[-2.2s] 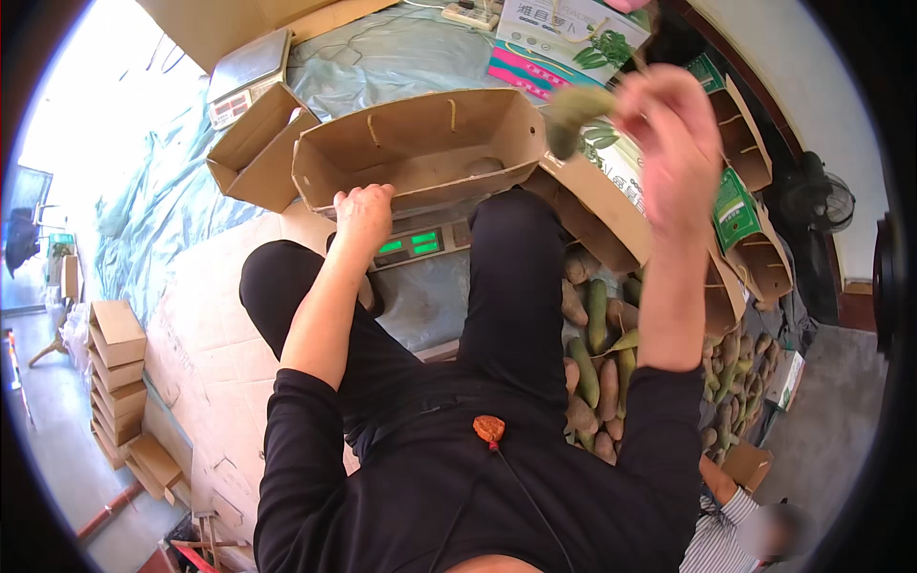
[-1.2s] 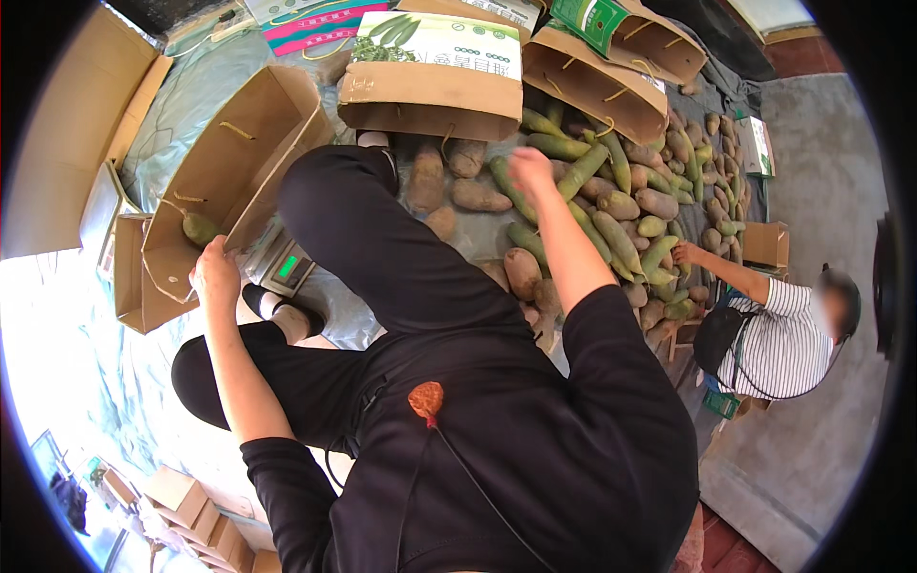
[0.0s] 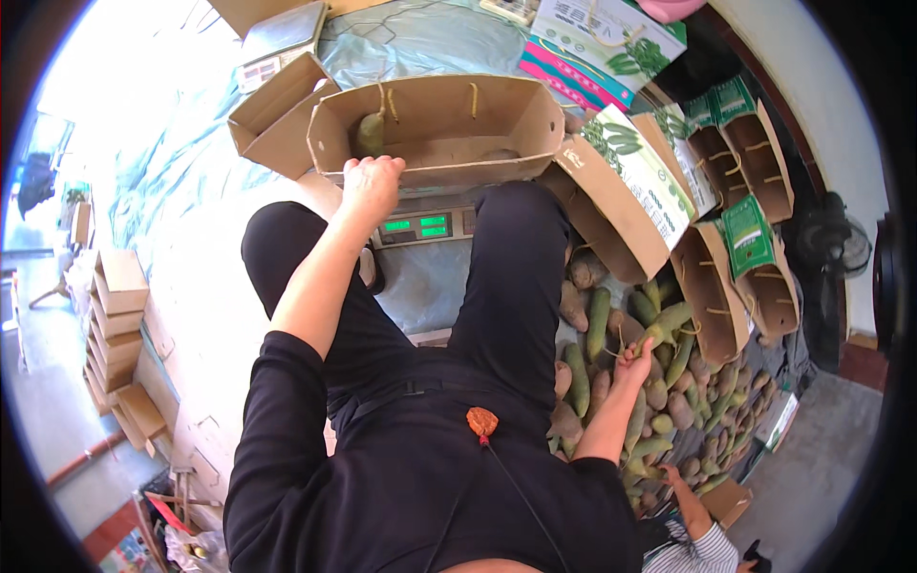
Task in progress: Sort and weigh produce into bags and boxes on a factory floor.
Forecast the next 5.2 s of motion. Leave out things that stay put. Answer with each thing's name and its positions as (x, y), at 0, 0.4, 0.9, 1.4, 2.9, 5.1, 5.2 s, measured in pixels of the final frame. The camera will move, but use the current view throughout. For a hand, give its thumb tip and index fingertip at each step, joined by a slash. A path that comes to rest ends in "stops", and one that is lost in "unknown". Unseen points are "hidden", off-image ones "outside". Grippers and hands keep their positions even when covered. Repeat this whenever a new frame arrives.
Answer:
long green radish: (663, 325) (639, 150) (391, 112) (471, 133) hidden (462, 149) (462, 149)
left hand: (392, 181)/(396, 177) (391, 182)/(398, 178) (396, 186)/(403, 180) (397, 186)/(404, 179) (394, 173)/(395, 157) stops
right hand: (653, 338)/(642, 340) (657, 228)/(649, 225) (445, 130)/(469, 134) (506, 146)/(527, 139) (573, 416)/(577, 409) (621, 289)/(633, 276) (607, 346)/(614, 336)

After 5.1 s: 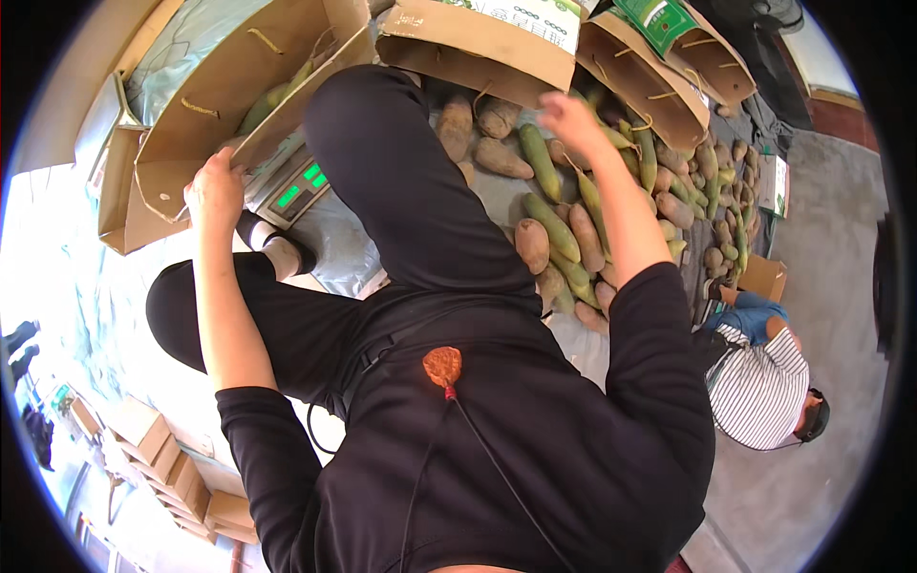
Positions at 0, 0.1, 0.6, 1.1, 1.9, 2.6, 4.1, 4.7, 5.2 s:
cardboard gift box with rope handles: (251, 100) (250, 101) (245, 100) (241, 103) (245, 102) (243, 103) (253, 95) (267, 81) (241, 104)
thick green radish: (552, 226) (552, 226) (552, 226) (549, 225) (554, 210) outside (284, 79) stops
tapered green radish: (593, 208) (593, 208) (593, 208) (593, 208) (593, 208) (593, 208) (593, 208) (610, 219) (583, 203)
left hand: (236, 169)/(232, 152) (233, 172)/(228, 154) (231, 176)/(224, 160) (239, 174)/(241, 152) (240, 176)/(245, 166) (240, 179)/(246, 156) (236, 167)/(229, 151) (234, 173)/(225, 154) (240, 172)/(235, 149)
right hand: (535, 119)/(540, 99) (558, 181)/(560, 168) (568, 253)/(570, 258) (571, 241)/(572, 250) (584, 210)/(578, 216) outside (548, 233)/(548, 226) (603, 246)/(623, 251) (594, 230)/(605, 236)

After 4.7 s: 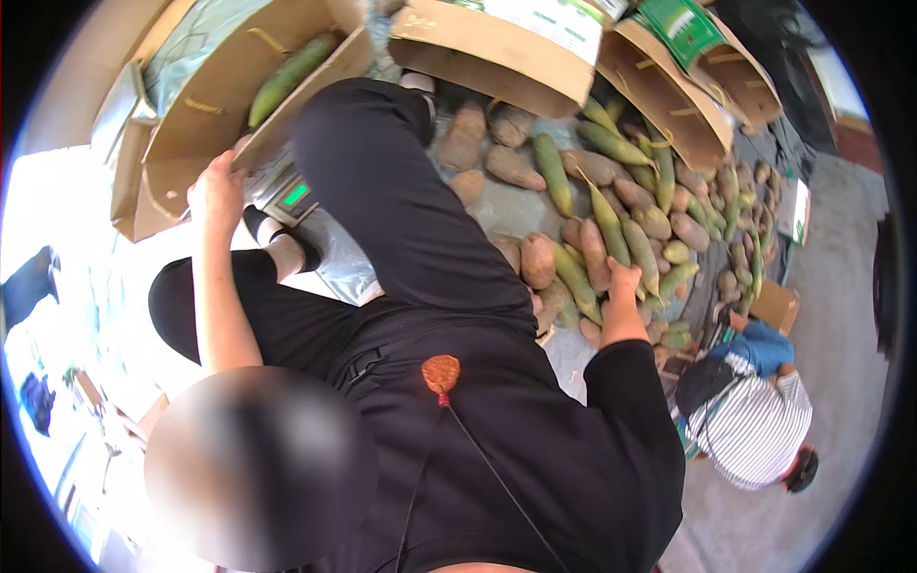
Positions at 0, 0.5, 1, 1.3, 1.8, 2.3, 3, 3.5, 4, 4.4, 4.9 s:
cardboard gift box with rope handles: (255, 93) (228, 119) (223, 116) (222, 119) (226, 123) (235, 119) (237, 120) (234, 124) (229, 120) (227, 125) (216, 140)
tapered green radish: (609, 228) (582, 212) (548, 132) outside (304, 81) stops
pale green radish: (640, 254) (640, 254) (640, 254) (640, 254) (640, 254) (640, 254) (597, 236) (598, 238) (597, 247) (560, 159) (224, 56)
right hand: (601, 255)/(622, 260) (592, 239)/(603, 245) (588, 170)/(583, 164) (493, 20)/(488, 10) (457, 63)/(454, 53) (522, 231)/(520, 226) (592, 239)/(615, 221) (595, 263)/(621, 237) (588, 260)/(611, 249) (561, 177)/(573, 148) (266, 55)/(228, 22)

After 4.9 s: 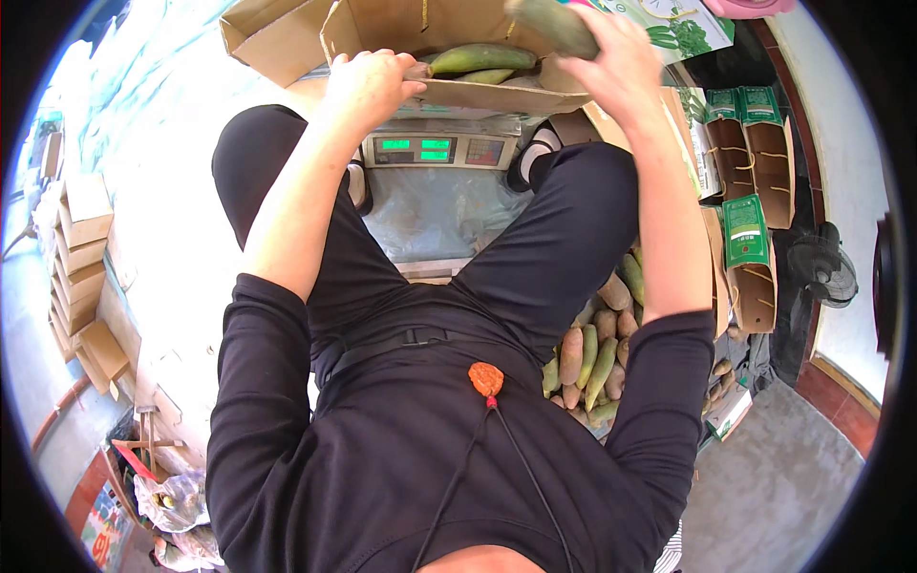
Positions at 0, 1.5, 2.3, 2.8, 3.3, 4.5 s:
cardboard gift box with rope handles: (451, 54) (467, 60) (460, 52) (464, 50) (454, 50) (241, 308)
pale green radish: (553, 26) (256, 308) stops
left hand: (418, 85)/(408, 64) (420, 85)/(412, 63) (338, 9)/outside (335, 46)/(327, 41) (317, 63)/(314, 76) (200, 351)/(200, 358)
right hand: (570, 58)/(577, 11) (593, 52)/(597, 39) (591, 61)/(604, 52) (584, 69)/(585, 50) (589, 36)/(593, 36) (279, 248)/(275, 232)

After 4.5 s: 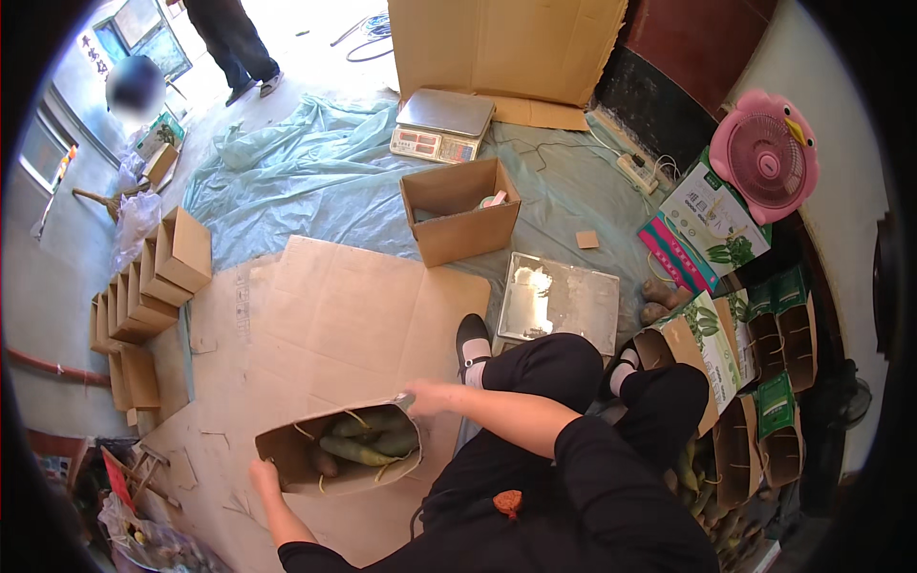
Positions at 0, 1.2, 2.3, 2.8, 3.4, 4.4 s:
left hand: (270, 461)/(266, 466) (269, 465)/(262, 463) (392, 478)/(394, 475) (393, 478)/(396, 472) (372, 519)/(378, 514) (576, 329)/(584, 306)
right hand: (407, 414)/(402, 398) (681, 362)/(680, 356) unknown

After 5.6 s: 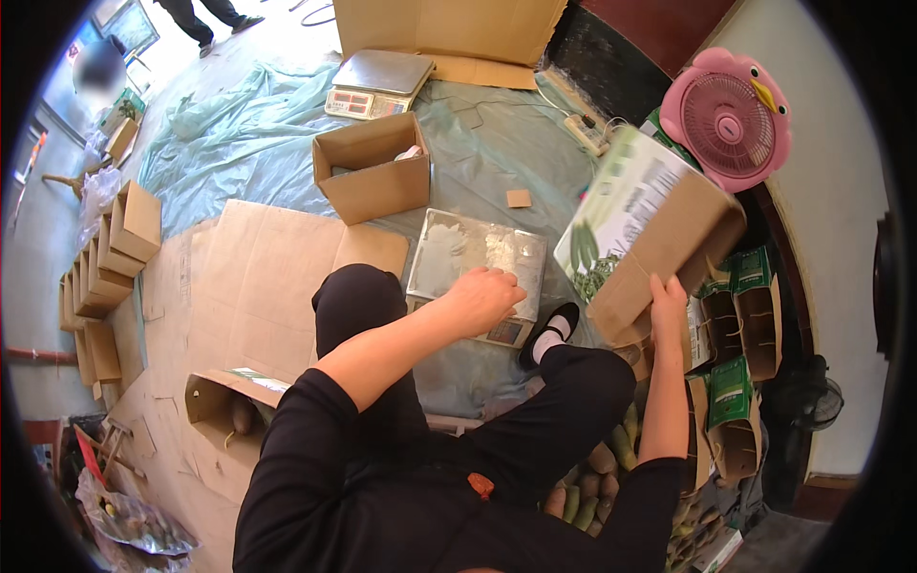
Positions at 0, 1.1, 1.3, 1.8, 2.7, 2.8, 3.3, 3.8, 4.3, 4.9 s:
cardboard gift box with rope handles: (648, 236) (520, 233) (522, 235) (512, 243) (506, 241) (509, 242) stops
dark green radish: hidden (598, 435) (598, 435) (598, 435) (595, 439) (595, 440) (593, 441) (681, 334) (521, 256) (521, 276)
left hand: (507, 314)/(518, 297) (472, 269)/(488, 234) (464, 264)/(485, 229) (454, 260)/(459, 248) (451, 274)/(458, 264) (454, 276)/(460, 265) (459, 281)/(464, 271) (459, 283)/(464, 278) (462, 283)/(469, 280) (456, 280)/(465, 267)
right hand: (653, 276)/(651, 268) (632, 360)/(636, 348) (570, 422)/(572, 418) (548, 456)/(551, 453) (559, 427)/(577, 414) (559, 433)/(570, 419) (578, 451)/(596, 438) (689, 348)/(716, 334) (529, 253)/(551, 233) (644, 312)/(649, 298)

